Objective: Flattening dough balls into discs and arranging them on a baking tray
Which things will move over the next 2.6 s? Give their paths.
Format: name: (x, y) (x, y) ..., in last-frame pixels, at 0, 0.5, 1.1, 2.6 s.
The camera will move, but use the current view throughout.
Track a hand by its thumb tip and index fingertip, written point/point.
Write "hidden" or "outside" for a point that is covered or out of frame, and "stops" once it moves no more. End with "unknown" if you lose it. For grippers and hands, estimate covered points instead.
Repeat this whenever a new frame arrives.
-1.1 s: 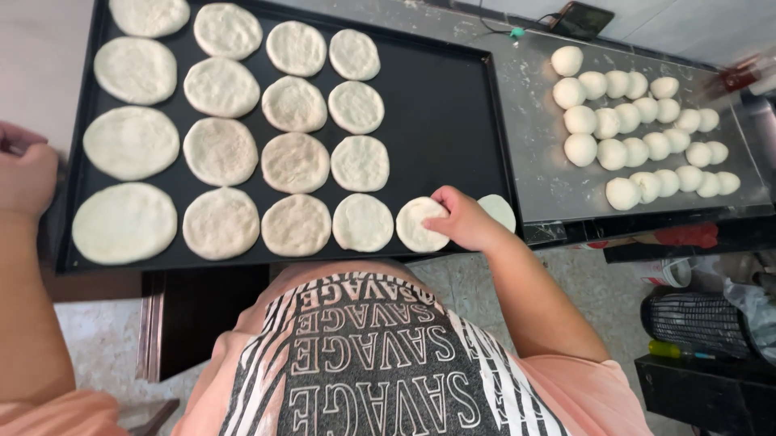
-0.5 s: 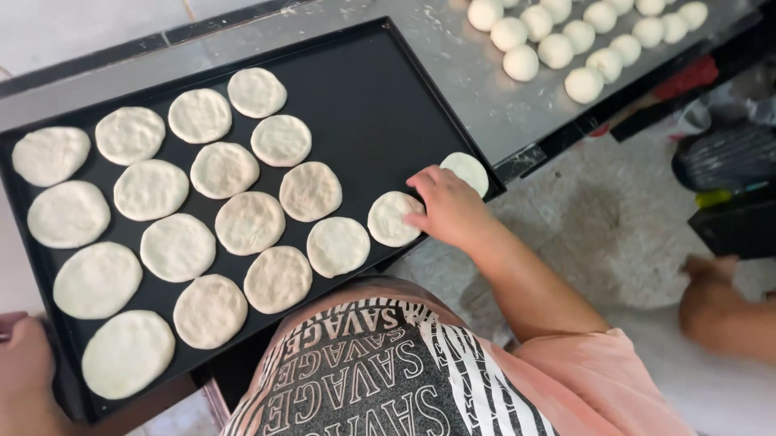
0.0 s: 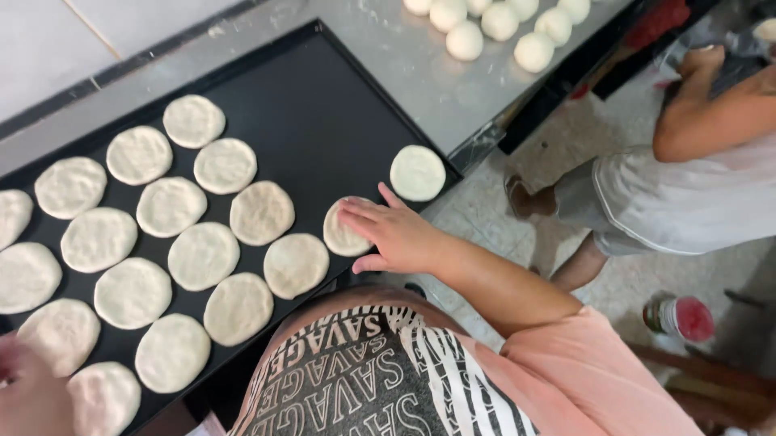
left hand: (88, 327)/(83, 314) (391, 274)/(379, 207) (424, 172)/(395, 155) (415, 183)/(422, 164)
right hand: (354, 272)/(340, 210) (507, 201)/(507, 178) (581, 185)/(582, 172) (528, 224)/(528, 220)

